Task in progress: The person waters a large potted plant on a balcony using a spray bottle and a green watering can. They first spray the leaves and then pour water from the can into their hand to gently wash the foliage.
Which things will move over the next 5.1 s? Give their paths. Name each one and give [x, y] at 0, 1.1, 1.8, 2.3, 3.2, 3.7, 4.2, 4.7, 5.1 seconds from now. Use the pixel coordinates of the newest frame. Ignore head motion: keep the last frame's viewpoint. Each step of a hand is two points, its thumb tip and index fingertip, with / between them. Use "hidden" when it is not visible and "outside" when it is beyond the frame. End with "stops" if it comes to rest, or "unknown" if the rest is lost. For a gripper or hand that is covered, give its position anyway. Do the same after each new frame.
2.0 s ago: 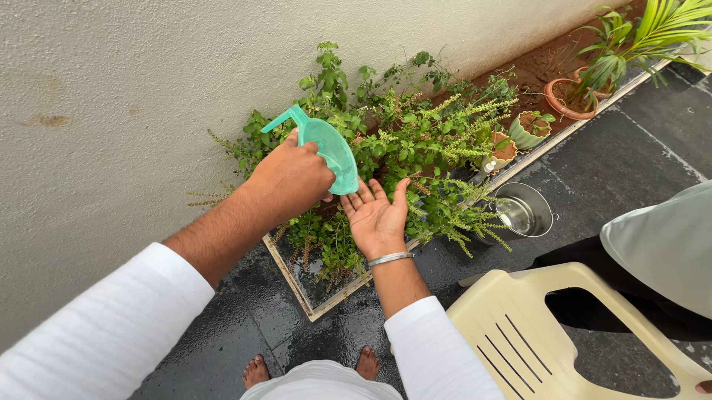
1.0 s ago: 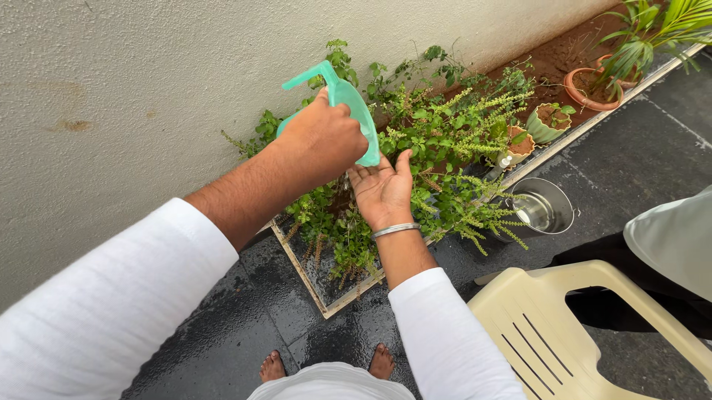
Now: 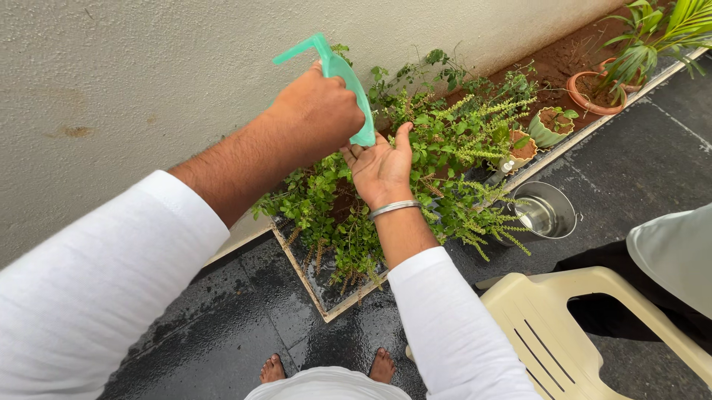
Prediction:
green plastic mug: [334, 98] [301, 98] [298, 92] [271, 91] [223, 93] [230, 122] [271, 61] [264, 62] [263, 104]
left hand: [336, 144]/[331, 130] [303, 143]/[297, 129] [301, 143]/[295, 121] [275, 142]/[267, 122] [233, 142]/[219, 122] [251, 149]/[226, 136] [292, 73]/[263, 50] [282, 60]/[255, 32] [290, 130]/[264, 114]
right hand: [413, 125]/[361, 120] [380, 122]/[329, 122] [388, 123]/[339, 126] [356, 115]/[308, 120] [315, 116]/[271, 126] [409, 83]/[372, 104] outside/[444, 14] outside/[423, 23] [416, 67]/[408, 97]

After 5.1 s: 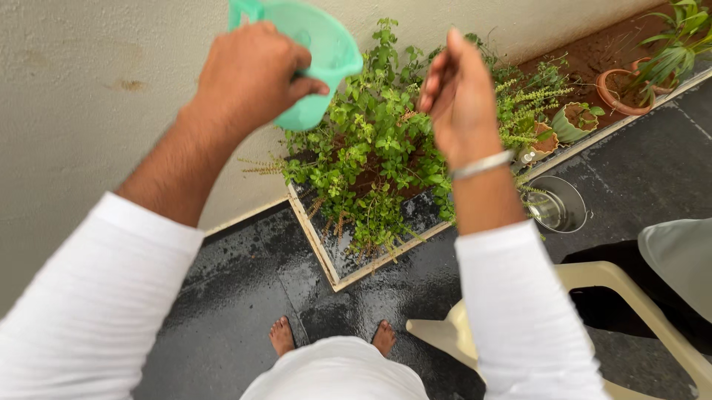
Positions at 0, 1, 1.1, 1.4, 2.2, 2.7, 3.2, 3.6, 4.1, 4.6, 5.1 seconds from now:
green plastic mug: [300, 62] [292, 169] [293, 168] [306, 191] [314, 201] [298, 194] [289, 192] [286, 190] [277, 179] [299, 152] [278, 146]
left hand: [324, 92]/[300, 73] [310, 204]/[290, 198] [311, 205]/[291, 200] [317, 235]/[304, 227] [315, 249]/[309, 243] [301, 239]/[294, 234] [292, 234]/[284, 230] [286, 231]/[280, 226] [282, 215]/[276, 210] [303, 189]/[289, 187] [283, 179]/[271, 175]
right hand: [462, 36]/[449, 68] [403, 176]/[400, 197] [395, 179]/[391, 198] [344, 206]/[333, 215] [349, 216]/[339, 226] [366, 209]/[356, 220] [375, 214]/[364, 226] [381, 209]/[369, 220] [396, 196]/[383, 205] [403, 183]/[391, 190] [375, 176]/[364, 183]

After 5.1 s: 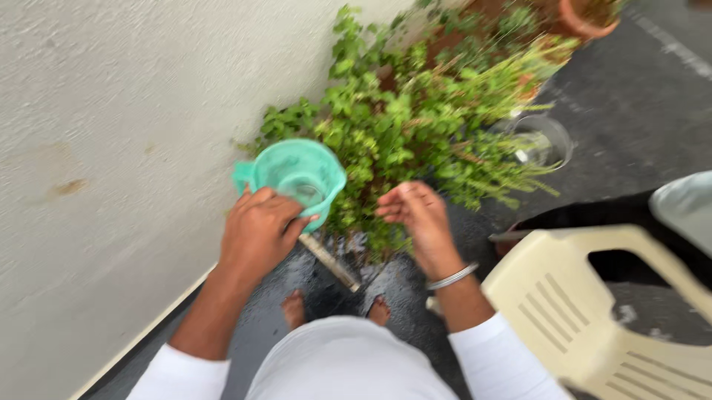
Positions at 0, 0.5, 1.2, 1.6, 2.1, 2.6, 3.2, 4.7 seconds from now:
green plastic mug: [296, 183] [281, 189] [296, 190] [303, 186] [313, 184] [305, 167] [300, 155] [295, 56]
left hand: [313, 218]/[298, 217] [297, 227]/[284, 223] [309, 226]/[298, 225] [320, 221]/[308, 217] [326, 222]/[317, 219] [325, 204]/[307, 197] [320, 192]/[300, 184] [304, 103]/[285, 86]
right hand: [406, 183]/[394, 193] [397, 190]/[383, 201] [404, 185]/[389, 195] [407, 184]/[393, 195] [415, 168]/[397, 176] [391, 139]/[366, 143] [381, 129]/[359, 133] [387, 80]/[338, 81]

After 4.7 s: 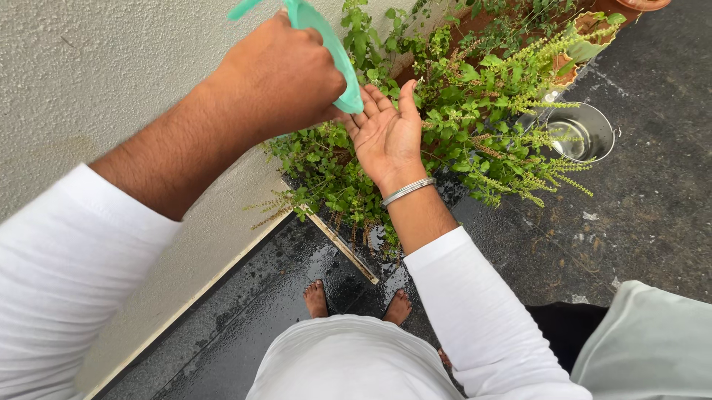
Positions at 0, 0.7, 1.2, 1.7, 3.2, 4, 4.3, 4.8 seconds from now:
green plastic mug: [311, 61] [337, 47] [359, 37] [380, 32] [405, 23] [406, 20] [404, 15] [403, 7]
left hand: [322, 113]/[301, 94] [353, 102]/[332, 67] [377, 93]/[362, 60] [396, 72]/[391, 53] [421, 66]/[415, 46] [419, 71]/[418, 35] [420, 65]/[418, 34] [424, 49]/[423, 27]
right hand: [416, 82]/[361, 83] [432, 65]/[369, 58] [461, 56]/[386, 48] [487, 56]/[417, 50] [497, 61]/[423, 49] [510, 51]/[423, 40] stops

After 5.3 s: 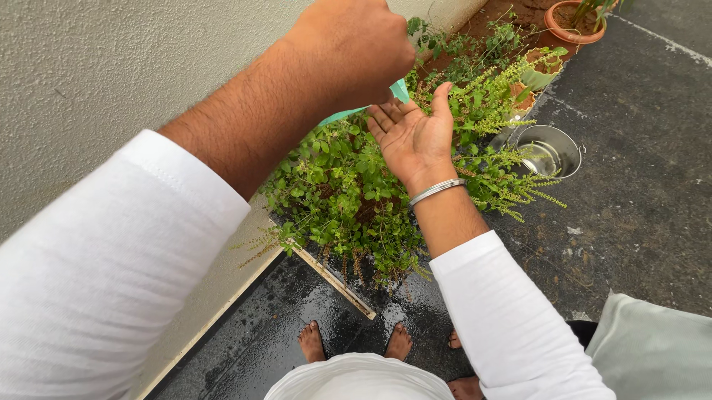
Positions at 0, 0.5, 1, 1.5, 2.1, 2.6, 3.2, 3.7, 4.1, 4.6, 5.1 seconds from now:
green plastic mug: [353, 60] [346, 44] [343, 36] [336, 28] [331, 22] [340, 19] [349, 23] [351, 35] [306, 42] [260, 27] outside
left hand: [373, 96]/[370, 71] [378, 71]/[371, 69] [377, 68]/[371, 65] [363, 67]/[356, 59] [360, 73]/[361, 64] [365, 80]/[360, 73] [381, 84]/[377, 75] [374, 98]/[375, 85] [327, 103]/[328, 94] [288, 80]/[282, 76] [273, 48]/[270, 46]
right hand: [451, 84]/[383, 89] [452, 80]/[384, 79] [440, 90]/[380, 96] [427, 88]/[370, 88] [447, 78]/[389, 79] [453, 81]/[394, 80] [454, 86]/[392, 84] [455, 100]/[393, 98] [419, 100]/[362, 109] [386, 73]/[328, 86] [376, 51]/[327, 65]

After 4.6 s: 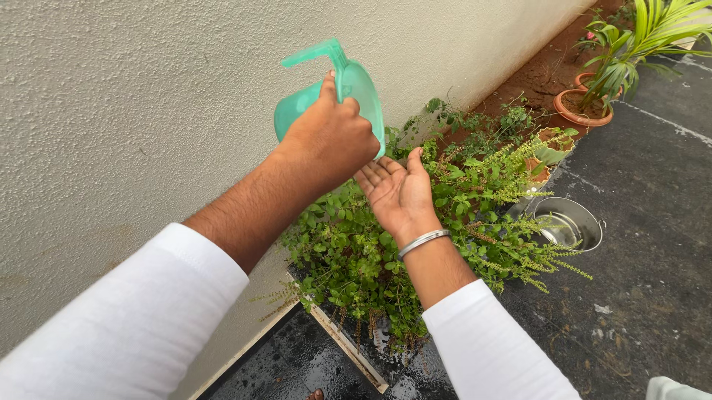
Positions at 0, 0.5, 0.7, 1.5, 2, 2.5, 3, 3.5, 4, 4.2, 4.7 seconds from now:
green plastic mug: [330, 111] [320, 88] [319, 86] [317, 81] [316, 85] [316, 84] [314, 85] [314, 83] [308, 82] [302, 82] [296, 84]
left hand: [346, 151]/[342, 147] [335, 125]/[333, 124] [335, 121]/[332, 120] [332, 116]/[327, 116] [328, 122]/[324, 120] [333, 121]/[327, 118] [331, 122]/[328, 120] [330, 123]/[327, 120] [323, 120]/[319, 117] [320, 120]/[315, 119] [312, 123]/[307, 121]
right hand: [422, 147]/[370, 153] [413, 129]/[369, 136] [409, 126]/[360, 135] [408, 118]/[364, 132] [406, 118]/[360, 131] [368, 135]/[358, 136] [373, 136]/[361, 139] [370, 135]/[354, 138] [396, 124]/[352, 138] [400, 120]/[349, 135] [393, 120]/[338, 139]

